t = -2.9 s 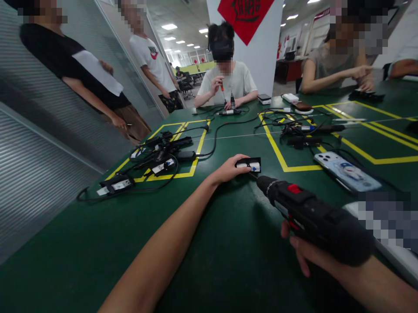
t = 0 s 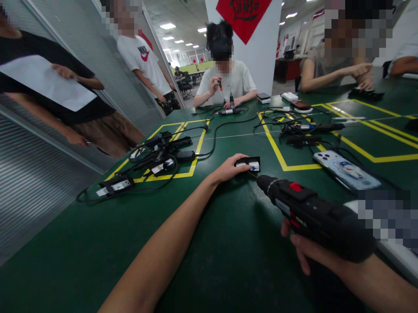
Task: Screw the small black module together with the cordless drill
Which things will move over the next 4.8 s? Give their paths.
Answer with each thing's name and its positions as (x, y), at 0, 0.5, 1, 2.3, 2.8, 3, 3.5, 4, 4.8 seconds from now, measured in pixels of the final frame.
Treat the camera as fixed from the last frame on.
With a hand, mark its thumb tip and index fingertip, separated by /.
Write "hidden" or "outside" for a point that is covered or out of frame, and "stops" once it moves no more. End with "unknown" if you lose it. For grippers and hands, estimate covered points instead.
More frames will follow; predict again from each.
black and red cordless drill: (313, 216) (314, 216) (314, 216) hidden hidden (314, 214) (314, 215) (316, 214) (320, 224)
left hand: (250, 167)/(251, 158) (250, 168)/(251, 158) (250, 168)/(251, 159) (249, 169)/(250, 158) (249, 166)/(251, 158) (249, 166)/(251, 158) (247, 160)/(251, 158) (249, 167)/(251, 158) (250, 168)/(249, 156)

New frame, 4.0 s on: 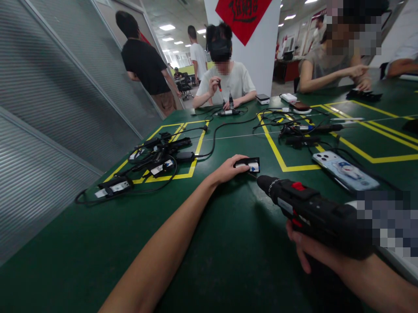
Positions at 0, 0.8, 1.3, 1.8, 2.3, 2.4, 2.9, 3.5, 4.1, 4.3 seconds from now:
black and red cordless drill: (315, 215) (319, 225) (319, 224) (319, 223) (317, 217) stops
right hand: (287, 233)/(286, 232) (289, 248)/(284, 240) unknown

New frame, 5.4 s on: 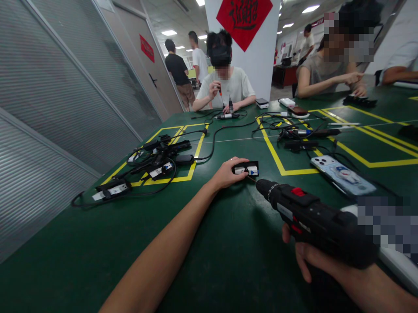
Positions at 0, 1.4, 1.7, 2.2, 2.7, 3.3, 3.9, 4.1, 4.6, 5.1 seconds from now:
right hand: (294, 247)/(286, 233) (288, 236)/(285, 234) (288, 235)/(284, 236) (283, 237)/(285, 236) (285, 234)/(281, 222) (284, 235)/(282, 230) (288, 234)/(283, 229) (289, 234)/(281, 224) (288, 233)/(280, 226) (285, 231)/(286, 196)

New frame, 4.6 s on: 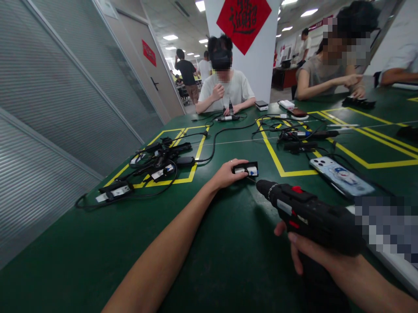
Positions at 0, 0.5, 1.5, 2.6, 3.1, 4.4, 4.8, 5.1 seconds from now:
right hand: (287, 232)/(279, 226) (284, 229)/(285, 196) (284, 231)/(286, 195) (285, 230)/(286, 196) (284, 233)/(283, 232) (284, 230)/(283, 204) (285, 230)/(278, 213) (286, 228)/(285, 198)

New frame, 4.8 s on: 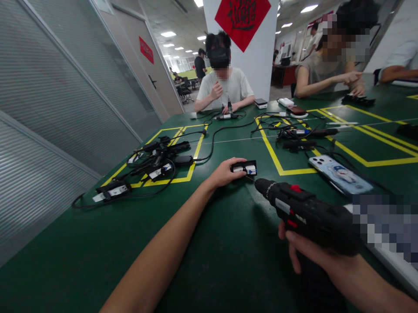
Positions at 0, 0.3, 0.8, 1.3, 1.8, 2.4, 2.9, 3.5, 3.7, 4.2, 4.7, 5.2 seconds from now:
black and red cordless drill: (308, 216) (308, 216) (310, 222) (271, 230) (265, 230) (266, 237) stops
tiny black plastic clip: hidden hidden hidden hidden hidden hidden hidden hidden hidden hidden (218, 176) (138, 217)
left hand: (246, 174)/(248, 161) (246, 174)/(247, 161) (246, 174)/(247, 161) (249, 177)/(248, 158) (250, 184)/(252, 164) (247, 181)/(250, 166) (244, 179)/(247, 170) (244, 177)/(247, 170) (247, 179)/(248, 169) (250, 180)/(247, 170) (222, 182)/(221, 171) (142, 212)/(145, 206)
right hand: (283, 230)/(276, 212) (284, 228)/(283, 197) (281, 238)/(279, 212) (281, 253)/(277, 199) (268, 254)/(274, 206) (260, 174)/(263, 167) (260, 177)/(262, 172) (257, 172)/(259, 164) (256, 171)/(257, 164) (251, 176)/(250, 169) (254, 174)/(254, 167) (254, 174)/(254, 168)

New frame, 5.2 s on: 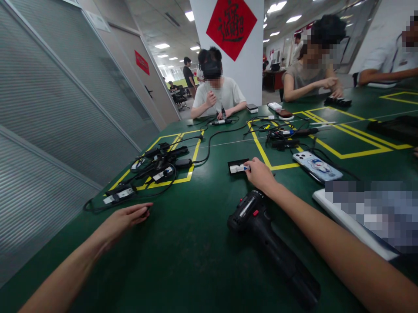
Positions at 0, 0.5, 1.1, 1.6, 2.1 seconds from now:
tiny black plastic clip: (148, 211) (141, 217) stops
left hand: (149, 208)/(152, 203) (139, 219)/(150, 208) (189, 190)/(194, 179) (242, 172)/(243, 163) (242, 171)/(240, 160)
right hand: (245, 171)/(245, 165) (245, 170)/(245, 165) (245, 171)/(245, 165) (244, 168)/(243, 161) (244, 161)/(244, 155)

